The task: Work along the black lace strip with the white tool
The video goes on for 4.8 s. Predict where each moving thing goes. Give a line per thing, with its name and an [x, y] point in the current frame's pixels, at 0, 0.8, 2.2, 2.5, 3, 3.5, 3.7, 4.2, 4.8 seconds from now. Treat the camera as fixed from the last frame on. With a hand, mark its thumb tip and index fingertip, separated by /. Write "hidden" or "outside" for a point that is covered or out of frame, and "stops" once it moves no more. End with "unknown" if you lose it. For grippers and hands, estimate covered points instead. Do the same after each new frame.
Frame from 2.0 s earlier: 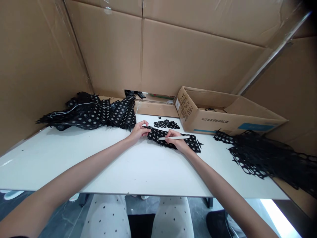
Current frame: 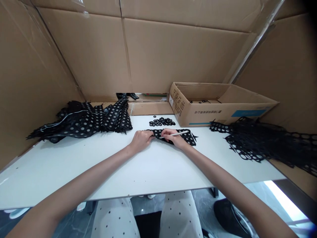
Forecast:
black perforated lace strip: [167, 138] [162, 138] [160, 136] [161, 136] [161, 136] [157, 133] [157, 135] [157, 133] [156, 133]
left hand: [154, 137]/[153, 138] [147, 143]/[147, 144] [153, 141]/[153, 142] [153, 140]/[153, 141] [150, 137]/[150, 139] [146, 135]/[146, 136] [149, 139]/[150, 138] [151, 139]/[151, 140] [152, 139]/[151, 140]
right hand: [164, 136]/[163, 137] [170, 134]/[170, 136] [166, 135]/[164, 138] [164, 136]/[161, 138] [166, 134]/[166, 134] [170, 131]/[170, 132] [166, 132]/[167, 134] [163, 133]/[165, 135] [167, 127]/[164, 135]

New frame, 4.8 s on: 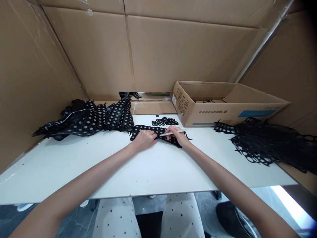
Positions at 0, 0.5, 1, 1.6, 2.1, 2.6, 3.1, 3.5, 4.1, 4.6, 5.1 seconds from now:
slim white tool: [173, 132] [173, 136] [173, 129] [179, 128] [177, 129] [176, 131] [177, 131] [175, 131] [178, 132] [195, 122] [185, 134]
left hand: [155, 139]/[153, 140] [155, 138]/[154, 138] [154, 138]/[154, 138] [158, 140]/[157, 140] [159, 140]/[157, 140] [159, 139]/[157, 140] [158, 138]/[157, 139] [158, 138]/[157, 139] [157, 138]/[158, 138] [158, 139]/[157, 139] [162, 139]/[162, 139]
right hand: [170, 127]/[167, 135] [165, 132]/[163, 136] [169, 131]/[169, 132] [174, 129]/[174, 131] [172, 131]/[173, 133] [169, 133]/[171, 136] [171, 134]/[169, 133] [171, 134]/[170, 134] [174, 133]/[172, 137] [186, 117]/[182, 121] [175, 135]/[178, 135]

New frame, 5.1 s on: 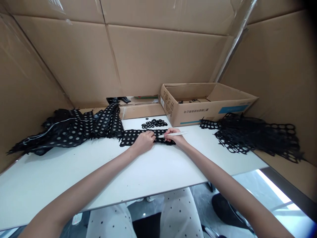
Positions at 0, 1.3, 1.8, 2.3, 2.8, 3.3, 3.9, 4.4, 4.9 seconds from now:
black perforated lace strip: [151, 136] [150, 136] [150, 137] [150, 138] [151, 150] stops
slim white tool: [173, 134] [173, 135] [179, 130] [178, 129] [177, 129] [174, 131] [172, 128] [174, 129] [174, 128]
left hand: [153, 141]/[153, 141] [154, 140]/[153, 141] [151, 137]/[145, 132] [153, 138]/[147, 134] [158, 137]/[151, 134] [162, 137]/[162, 131] stops
right hand: [164, 136]/[167, 136] [164, 136]/[166, 137] [169, 131]/[171, 131] [169, 131]/[170, 131] [170, 135]/[169, 134] [168, 136]/[167, 137] [164, 133]/[165, 135] stops

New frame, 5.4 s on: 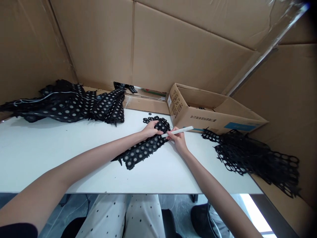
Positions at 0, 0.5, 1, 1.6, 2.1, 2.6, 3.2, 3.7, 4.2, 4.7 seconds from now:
black perforated lace strip: [146, 146] [146, 146] [147, 146] [148, 144] [149, 145] [149, 146] [149, 145] [150, 145] [149, 146] [151, 142]
slim white tool: [177, 132] [177, 133] [186, 130] [185, 130] [181, 130] [180, 130] [182, 126] [179, 128] [178, 128] [181, 126]
left hand: [164, 133]/[164, 126] [164, 133]/[163, 124] [164, 135]/[162, 131] [168, 133]/[165, 128] [170, 131]/[164, 130] [171, 131]/[166, 130] [170, 131]/[167, 128] [172, 126]/[167, 128] [169, 124]/[167, 126] [166, 151]/[166, 139]
right hand: [167, 132]/[172, 134] [166, 133]/[171, 136] [177, 126]/[179, 133] [175, 127]/[177, 133] [173, 129]/[174, 135] [171, 129]/[174, 135] [179, 125]/[177, 128] [175, 126]/[177, 128] [175, 124]/[178, 127] [176, 125]/[177, 130]

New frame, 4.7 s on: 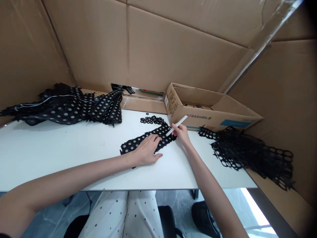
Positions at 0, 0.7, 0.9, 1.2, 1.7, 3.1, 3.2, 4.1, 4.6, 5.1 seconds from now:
black perforated lace strip: [148, 141] [141, 135] [141, 135] [142, 135] [142, 135] [133, 140] [133, 141] [138, 162] [151, 168] [152, 163]
slim white tool: [177, 125] [172, 131] [173, 132] [171, 133] [171, 134] [171, 132] [171, 133] [182, 160] [189, 179] [194, 174]
left hand: [162, 150]/[162, 138] [150, 143]/[154, 139] [151, 141]/[153, 139] [152, 140]/[151, 141] [151, 139]/[150, 140] [148, 133]/[141, 135] [145, 133]/[139, 137] [148, 166]/[139, 157] [151, 175]/[147, 162] [148, 165]/[149, 148]
right hand: [172, 124]/[173, 128] [163, 130]/[167, 135] [164, 128]/[167, 135] [162, 131]/[166, 137] [162, 131]/[165, 136] [162, 132]/[161, 132] [163, 132]/[161, 132] [170, 160]/[169, 158] [177, 176]/[174, 172] [179, 171]/[177, 170]

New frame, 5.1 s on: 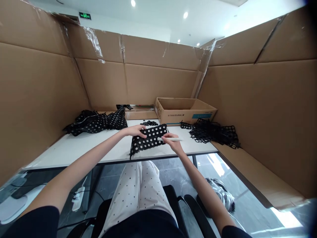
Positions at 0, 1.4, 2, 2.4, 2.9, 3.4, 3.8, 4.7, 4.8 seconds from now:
black perforated lace strip: [149, 138] [138, 146] [138, 146] [137, 147] [137, 147] [138, 147] [137, 146] [135, 147] [135, 147]
slim white tool: [169, 139] [161, 136] [160, 136] [160, 137] [161, 137] [164, 136] [162, 133] stops
left hand: [147, 138]/[147, 134] [154, 137]/[153, 136] stops
right hand: [162, 138]/[162, 140] [155, 137]/[155, 138] [156, 137]/[155, 138] [156, 138]/[154, 139] [159, 138]/[158, 140] [160, 135]/[159, 138] [158, 133]/[157, 137] stops

